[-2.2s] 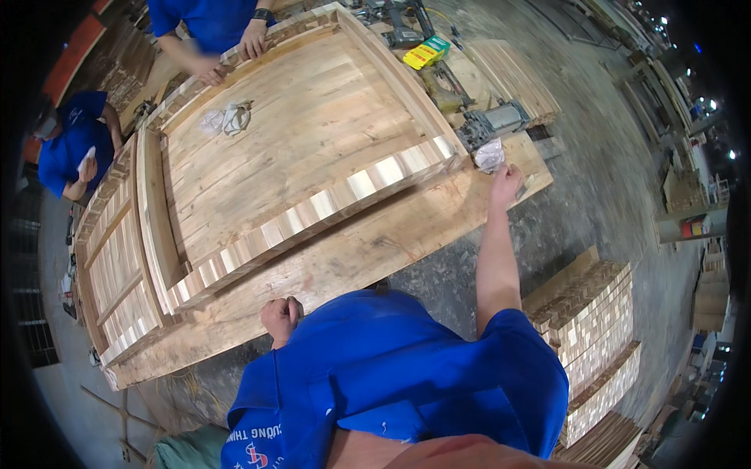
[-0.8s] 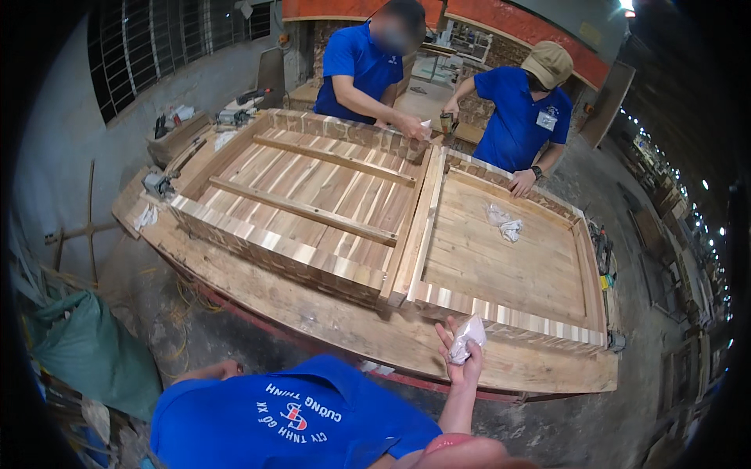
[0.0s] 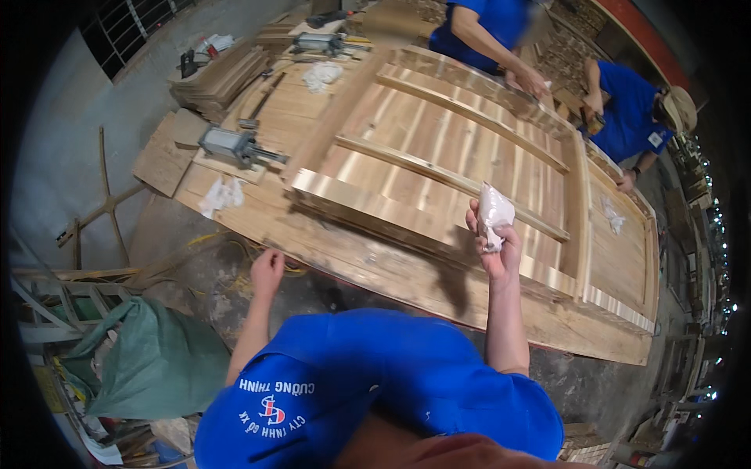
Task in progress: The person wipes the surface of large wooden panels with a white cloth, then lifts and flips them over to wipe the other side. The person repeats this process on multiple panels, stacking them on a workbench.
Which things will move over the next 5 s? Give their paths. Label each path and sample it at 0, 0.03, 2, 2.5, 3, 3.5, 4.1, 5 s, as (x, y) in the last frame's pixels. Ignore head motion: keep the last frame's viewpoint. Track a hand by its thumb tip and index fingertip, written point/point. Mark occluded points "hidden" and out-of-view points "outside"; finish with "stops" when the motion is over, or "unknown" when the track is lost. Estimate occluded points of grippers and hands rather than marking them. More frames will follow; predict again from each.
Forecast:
small white glue bag: (494, 215) (480, 206) (400, 45) (388, 61) (370, 89) (343, 124) (308, 170) (388, 203)
right hand: (499, 230)/(482, 202) (484, 220)/(467, 191) (396, 46)/(403, 41) (382, 64)/(391, 58) (364, 93)/(372, 86) (339, 132)/(345, 122) (309, 176)/(313, 164) (388, 210)/(391, 198)

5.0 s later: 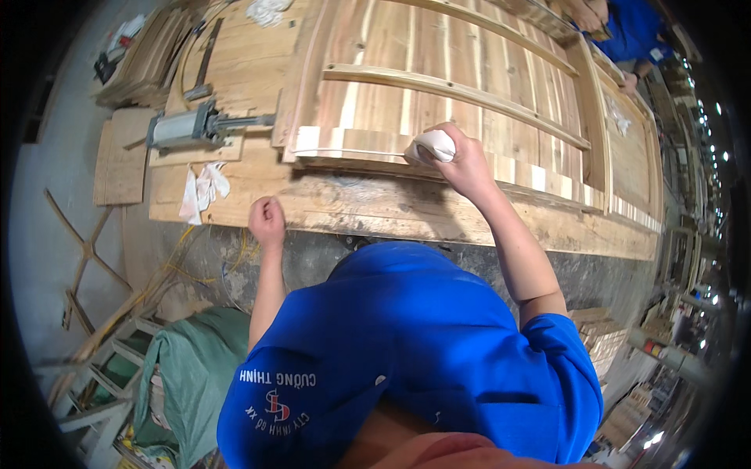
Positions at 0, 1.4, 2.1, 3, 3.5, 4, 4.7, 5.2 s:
small white glue bag: (432, 147) (633, 215) (624, 136) (624, 108) (620, 107) (619, 124) (405, 109) (297, 132)
left hand: (273, 199)/(271, 199) (302, 213)/(293, 231) (308, 211)/(297, 228) (309, 210)/(298, 227) (309, 213)/(298, 230) (308, 214)/(299, 229) (318, 224)/(317, 227) (306, 271)/(303, 273)
right hand: (429, 153)/(430, 138) (609, 199)/(614, 199) (606, 125)/(610, 125) (607, 93)/(610, 96) (604, 98)/(608, 101) (608, 121)/(611, 119) (376, 94)/(373, 95) (301, 123)/(307, 111)

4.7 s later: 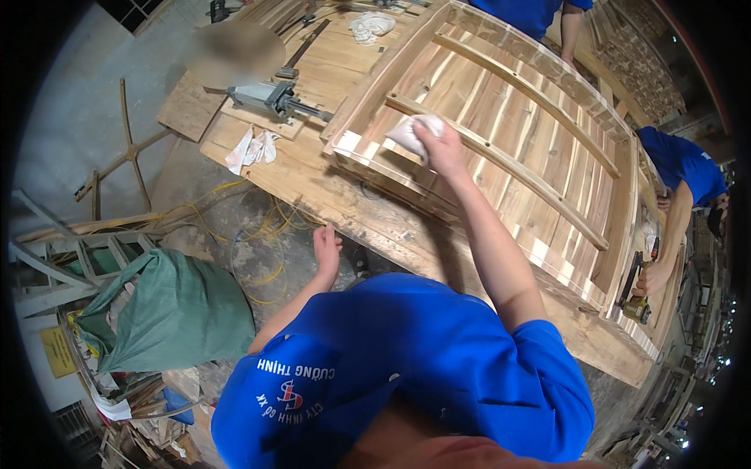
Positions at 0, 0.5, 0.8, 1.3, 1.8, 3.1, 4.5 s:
small white glue bag: (413, 132) (332, 123) (346, 118) (468, 184) (587, 275) (602, 352) (546, 402)
left hand: (331, 225)/(330, 228) (305, 263)/(302, 265) (313, 249)/(310, 250) (328, 254)/(325, 253) (372, 261)/(370, 254) (399, 286)/(398, 279) (371, 386)/(380, 382)
right hand: (412, 127)/(412, 128) (347, 130)/(356, 123) (359, 126)/(368, 120) (450, 178)/(458, 177) (555, 250)/(561, 254) (592, 336)/(589, 326) (321, 444)/(320, 444)

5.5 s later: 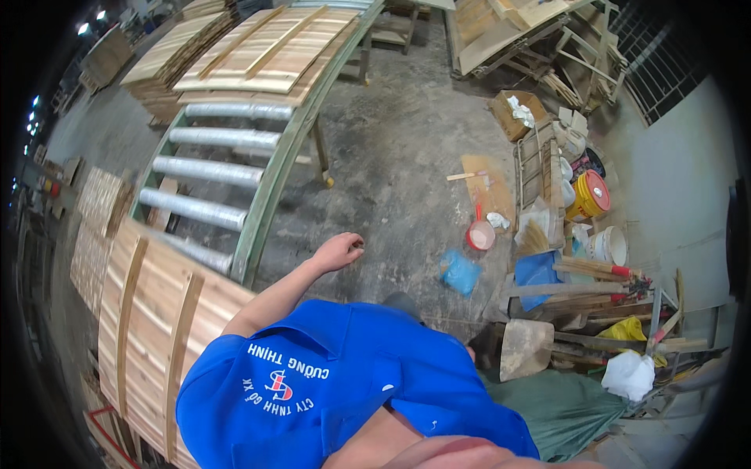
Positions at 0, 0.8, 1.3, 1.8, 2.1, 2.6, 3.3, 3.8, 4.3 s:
wooden panel with two battens: (268, 49) (268, 49) (273, 45) (266, 55) (267, 55) (262, 40) (190, 29) (166, 56) (155, 38)
left hand: (361, 253)/(361, 244) (286, 106)/(282, 109) (275, 96)/(261, 106) (266, 95)/(266, 110) (270, 96)/(270, 109) (252, 27)/(239, 44) outside/(125, 11) (174, 67)/(167, 82) (160, 88)/(153, 102)
right hand: (455, 342)/(455, 350) (423, 95)/(422, 97) (346, 38)/(341, 47) (332, 34)/(330, 39) (335, 30)/(334, 36) outside outside outside/(256, 1) unknown

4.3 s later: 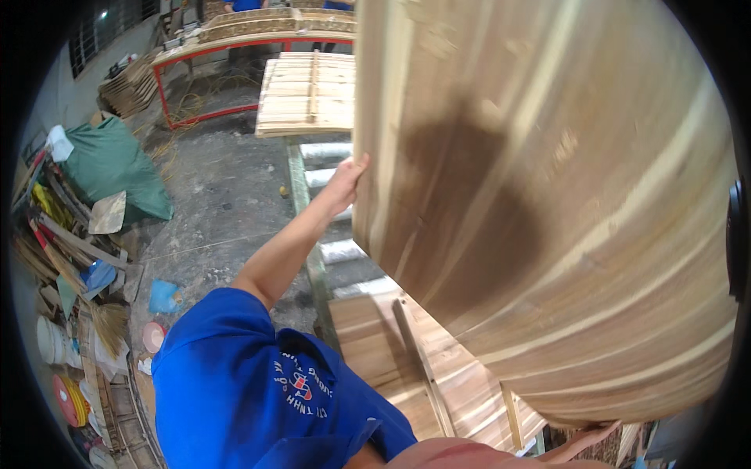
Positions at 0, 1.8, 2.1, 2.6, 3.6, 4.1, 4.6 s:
wooden panel with two battens: (540, 211) outside outside outside (245, 6) stops
left hand: (367, 153)/(381, 157) (132, 41)/(134, 43) (151, 26)/(152, 29) (175, 9)/(174, 14) (193, 12)/(193, 16) (191, 18)/(189, 19) (213, 4)/(212, 2)

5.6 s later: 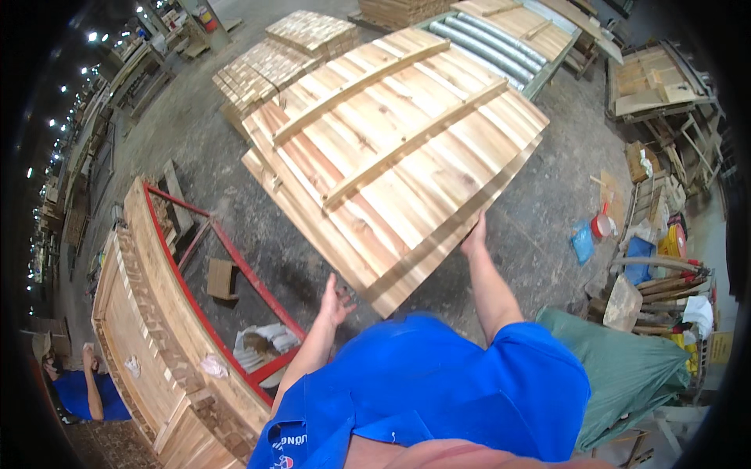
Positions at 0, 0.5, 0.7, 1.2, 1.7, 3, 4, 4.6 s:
wooden panel with two battens: (393, 147) (395, 134) (397, 130) (392, 139) (397, 123) (365, 149) (372, 148) (369, 174)
wooden panel with two battens: (405, 276) (406, 259) (413, 249) (435, 244) (424, 241) (332, 230) hidden (344, 247)
left hand: (333, 270)/(337, 276) (348, 253)/(356, 256) (352, 248)/(332, 247) (375, 286)/(379, 295) (333, 273)/(330, 276) (281, 181)/(277, 177) (348, 214)/(340, 201) (258, 381)/(250, 382)
right hand: (482, 205)/(469, 204) (471, 205)/(468, 204) (471, 202)/(472, 199) (476, 211)/(460, 204) (468, 214)/(457, 209) (466, 227)/(459, 226) (465, 207)/(446, 208) (369, 198)/(365, 173)

